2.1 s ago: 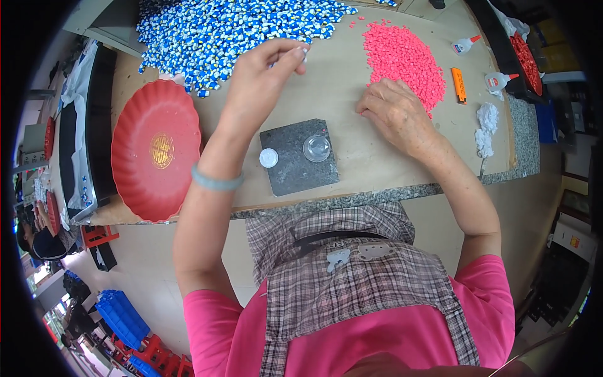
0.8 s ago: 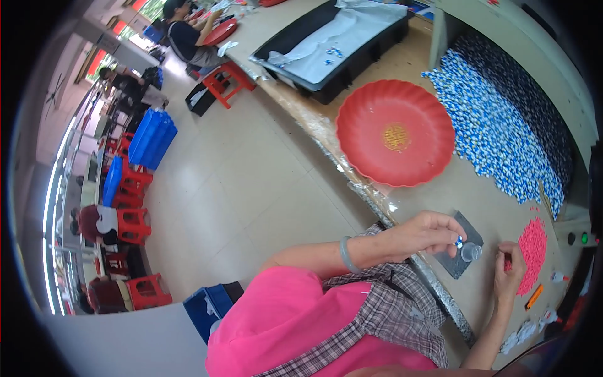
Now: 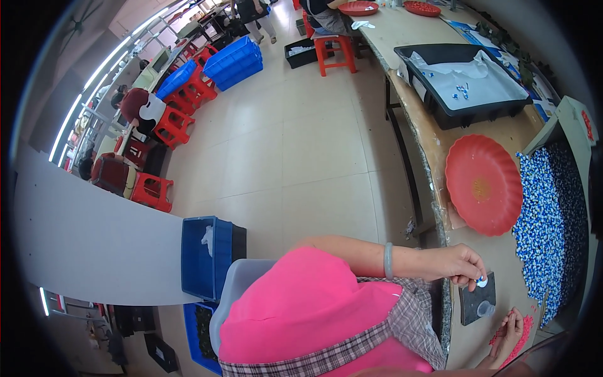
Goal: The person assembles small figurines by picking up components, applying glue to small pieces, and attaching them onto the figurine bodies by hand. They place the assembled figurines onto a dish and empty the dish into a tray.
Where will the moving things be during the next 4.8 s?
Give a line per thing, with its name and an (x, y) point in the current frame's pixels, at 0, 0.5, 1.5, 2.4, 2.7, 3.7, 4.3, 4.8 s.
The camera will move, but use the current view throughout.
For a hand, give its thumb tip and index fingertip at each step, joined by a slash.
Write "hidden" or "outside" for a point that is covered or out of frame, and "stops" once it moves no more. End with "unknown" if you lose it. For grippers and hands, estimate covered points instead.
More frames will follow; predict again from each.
blue and white figurine: (481, 280) (486, 280) (479, 298) (483, 308) (478, 310) (497, 276) hidden hidden
small pink piece: hidden hidden (487, 316) (487, 315) (485, 315) (496, 279) hidden hidden
left hand: (480, 275)/(482, 281) (485, 279)/(489, 283) (478, 294)/(484, 296) (479, 307)/(485, 305) (475, 311)/(481, 306) (494, 277)/(498, 275) (518, 264)/(522, 263) (524, 266)/(528, 260)
right hand: (515, 313)/(514, 309) (498, 322)/(500, 319) (489, 317)/(495, 322) (487, 317)/(494, 325) (485, 317)/(492, 325) (490, 343)/(492, 346) (485, 345)/(487, 346) (489, 340)/(491, 339)

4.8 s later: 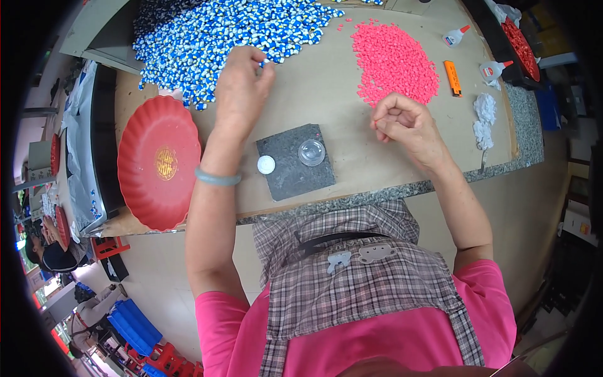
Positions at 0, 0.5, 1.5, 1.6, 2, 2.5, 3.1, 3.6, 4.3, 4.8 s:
bunch of assembled figurines: hidden hidden (264, 183) (264, 184) (282, 179) hidden hidden (232, 154) hidden hidden
blue and white figurine: (262, 63) (255, 146) (273, 170) (274, 168) (304, 162) (314, 167) (311, 174) hidden hidden hidden
small pink piece: (373, 123) (344, 140) (328, 148) (329, 148) (326, 161) (321, 167) hidden hidden hidden hidden
left hand: (268, 66)/(260, 61) (242, 136)/(251, 137) (259, 162)/(280, 155) (261, 160)/(282, 153) (303, 171)/(306, 152) (314, 171)/(315, 155) (309, 177)/(313, 161) (217, 132)/(231, 130) (263, 84)/(258, 76) (261, 88)/(265, 71)
right hand: (379, 124)/(378, 120) (347, 138)/(342, 132) (330, 146)/(339, 132) (330, 146)/(339, 132) (329, 158)/(340, 141) (325, 168)/(335, 151) (323, 170)/(329, 160) (385, 111)/(389, 108) (382, 124)/(376, 117) (380, 128)/(383, 125)

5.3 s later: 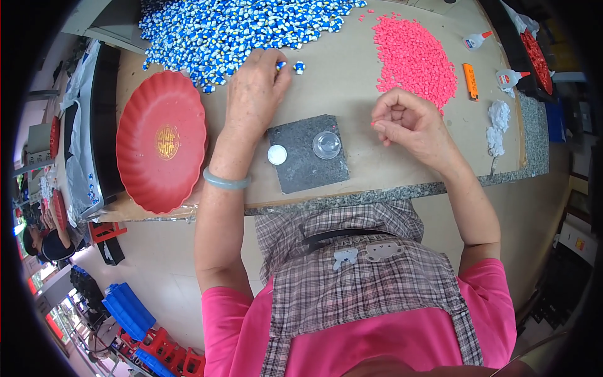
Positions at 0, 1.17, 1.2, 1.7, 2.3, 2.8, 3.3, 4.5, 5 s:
bunch of assembled figurines: hidden (265, 156) (265, 157) (294, 164) (266, 156) (241, 150) (243, 122) (253, 151) (258, 152)
blue and white figurine: (282, 65) (289, 143) (291, 143) (320, 148) (328, 156) (244, 132) hidden hidden hidden
blue and white figurine: hidden (279, 81) (279, 81) (279, 81) (279, 81) (279, 81) (279, 81) (265, 124) (282, 141)
small pink piece: (373, 123) (344, 143) (343, 144) (331, 150) (277, 139) (238, 133) hidden hidden hidden
small pink piece: hidden hidden hidden hidden hidden hidden hidden (358, 133) (343, 143)
left hand: (286, 67)/(282, 63) (286, 150)/(289, 135) (288, 150)/(290, 135) (317, 159)/(314, 141) (327, 159)/(328, 144) (227, 134)/(238, 120) (247, 94)/(260, 87) (253, 118)/(264, 109) (279, 145)/(279, 130)
right hand: (376, 124)/(378, 120) (347, 140)/(358, 124) (348, 141)/(358, 124) (336, 144)/(359, 130) (339, 148)/(354, 135) (409, 98)/(408, 92) (400, 100)/(400, 99) (359, 132)/(358, 115) (347, 145)/(344, 123)

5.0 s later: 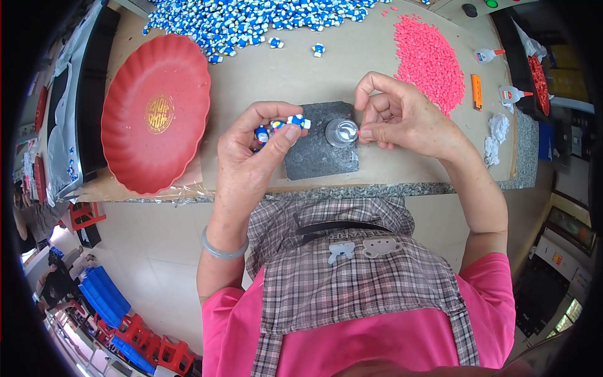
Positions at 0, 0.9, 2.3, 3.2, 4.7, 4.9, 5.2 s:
bunch of assembled figurines: (267, 132) (310, 152) (179, 110) stops
blue and white figurine: (299, 122) (342, 142) hidden hidden hidden hidden hidden
blue and white figurine: (318, 50) (318, 50) (318, 50) (313, 55) (345, 141) (349, 143) (355, 146)
small pink piece: (358, 133) (351, 145) hidden hidden hidden hidden hidden
small pink piece: hidden hidden hidden hidden (356, 144) (357, 146) (307, 119)
left hand: (294, 126)/(294, 110) (340, 152)/(339, 134) (160, 104)/(159, 91) (310, 56)/(313, 46) (341, 150)/(340, 132) (343, 153)/(342, 135) (345, 151)/(348, 139)
right hand: (362, 135)/(361, 113) (355, 148)/(360, 121) (408, 114)/(410, 110) (388, 121)/(390, 116) (360, 144)/(371, 118) stops

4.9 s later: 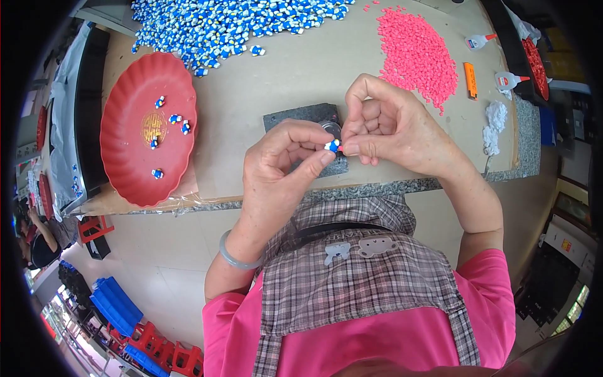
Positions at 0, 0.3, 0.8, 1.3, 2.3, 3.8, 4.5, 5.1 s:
blue and white figurine: (333, 146) (338, 149) (235, 101) hidden hidden (260, 171) (288, 170) (287, 178)
blue and white figurine: (257, 51) (257, 51) (257, 51) (257, 51) (248, 98) (294, 158) (324, 155) (317, 164)
small pink piece: (341, 148) (290, 125) (230, 102) hidden hidden hidden hidden hidden
small pink piece: hidden hidden hidden hidden hidden (344, 133) (333, 158) hidden
left hand: (329, 156)/(326, 138) (332, 154)/(332, 142) (224, 103)/(230, 85) (255, 63)/(252, 47) (249, 100)/(252, 96) (294, 165)/(296, 146) (326, 164)/(327, 142) (318, 171)/(317, 152)
right hand: (344, 148)/(355, 121) (343, 147)/(356, 121) (415, 91)/(412, 83) (404, 110)/(409, 108) (371, 127)/(375, 125) (345, 130)/(355, 110) (339, 154)/(351, 133) (327, 162)/(340, 144)

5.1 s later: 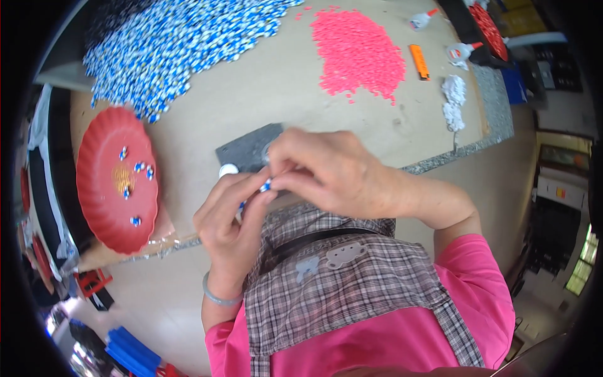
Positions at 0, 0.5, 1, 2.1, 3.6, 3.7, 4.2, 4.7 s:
blue and white figurine: (242, 205) (192, 159) hidden hidden hidden hidden hidden hidden
blue and white figurine: (267, 186) (190, 144) hidden (216, 168) (228, 172) (234, 172) (253, 173) (199, 158)
blue and white figurine: hidden hidden hidden (222, 133) (256, 156) (262, 156) (279, 161) (215, 143)
small pink piece: hidden hidden hidden (334, 124) (288, 153) (282, 158) (283, 159) (218, 143)
left hand: (274, 190)/(267, 173) (176, 138)/(187, 125) (215, 69)/(209, 52) (215, 139)/(231, 124) (253, 166)/(253, 146) (261, 167)/(260, 147) (279, 168)/(274, 153) (215, 151)/(215, 134)
right hand: (278, 181)/(285, 162) (368, 99)/(366, 91) (356, 112)/(360, 106) (338, 120)/(330, 118) (289, 148)/(301, 126) (285, 151)/(298, 129) (287, 155)/(299, 132) (322, 106)/(325, 92)

